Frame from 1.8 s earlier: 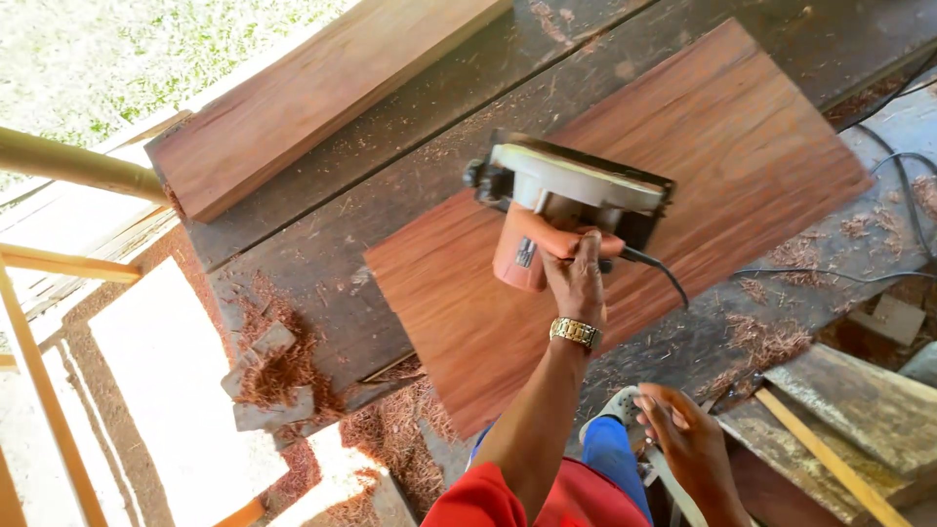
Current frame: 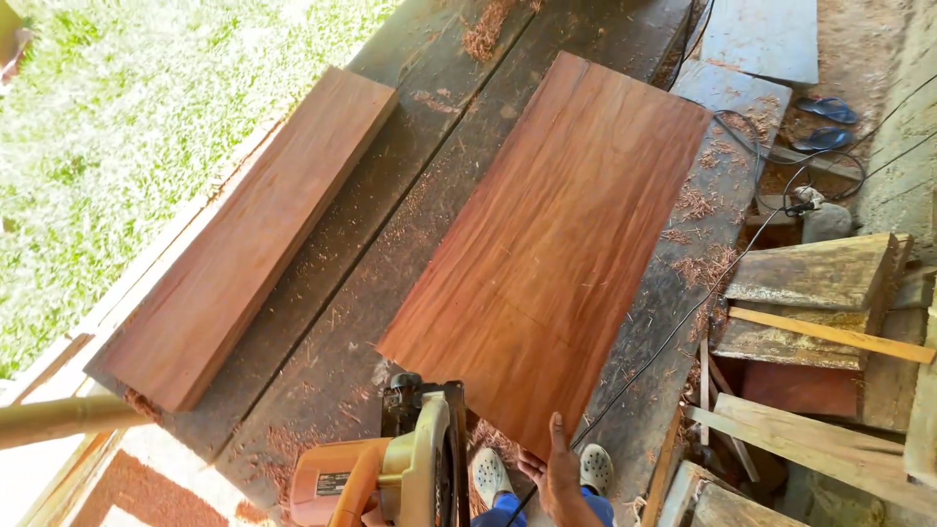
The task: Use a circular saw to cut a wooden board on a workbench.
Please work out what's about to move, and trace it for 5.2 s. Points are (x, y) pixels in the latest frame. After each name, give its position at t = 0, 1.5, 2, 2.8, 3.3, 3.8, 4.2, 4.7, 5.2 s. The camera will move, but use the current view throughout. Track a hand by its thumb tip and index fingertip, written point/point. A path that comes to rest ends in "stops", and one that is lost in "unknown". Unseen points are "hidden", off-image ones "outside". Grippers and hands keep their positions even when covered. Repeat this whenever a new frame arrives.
right hand: (558, 419)/(537, 429) (586, 373)/(573, 384) (604, 329)/(595, 338) (551, 436)/(555, 420) (491, 442)/(509, 412) (484, 446)/(496, 397) (510, 449)/(513, 417) (504, 446)/(519, 417) (500, 449)/(501, 426)

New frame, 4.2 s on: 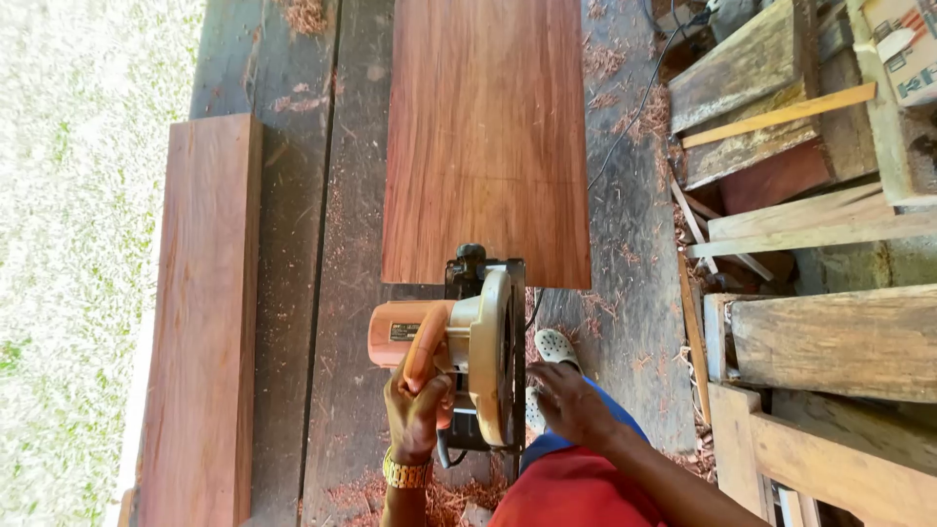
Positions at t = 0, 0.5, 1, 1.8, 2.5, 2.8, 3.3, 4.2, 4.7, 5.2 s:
orange and silver circular saw: (455, 344) (458, 340) (456, 342) (455, 332) (465, 331) (467, 335) (458, 333) (449, 321) (449, 310) (449, 309)
left hand: (442, 379)/(442, 376) (439, 371)/(449, 369) (442, 371)/(446, 342) (451, 367)/(450, 351) (465, 363)/(462, 338) (466, 362)/(464, 338) (454, 356)/(454, 334) (449, 363)/(444, 330) (462, 347)/(454, 340) (451, 349)/(451, 352)
right hand: (540, 404)/(527, 375) (533, 406)/(532, 373) (526, 419)/(516, 399) (516, 270)/(522, 271) (539, 397)/(514, 359) (547, 390)/(512, 359) (545, 377)/(539, 358) (547, 386)/(532, 365) (502, 346)/(504, 334) (441, 369)/(407, 348)

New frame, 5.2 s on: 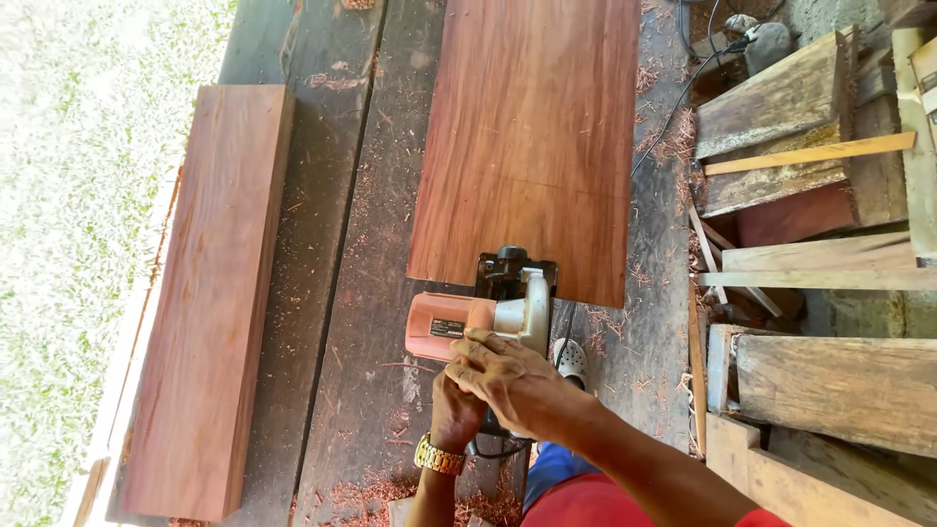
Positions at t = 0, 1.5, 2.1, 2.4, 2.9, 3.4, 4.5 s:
left hand: (481, 366)/(479, 367) (498, 368)/(481, 346) stops
right hand: (482, 390)/(449, 364) (484, 369)/(463, 362) (546, 433)/(538, 413) (555, 389)/(549, 377) (555, 287)/(559, 286) stops

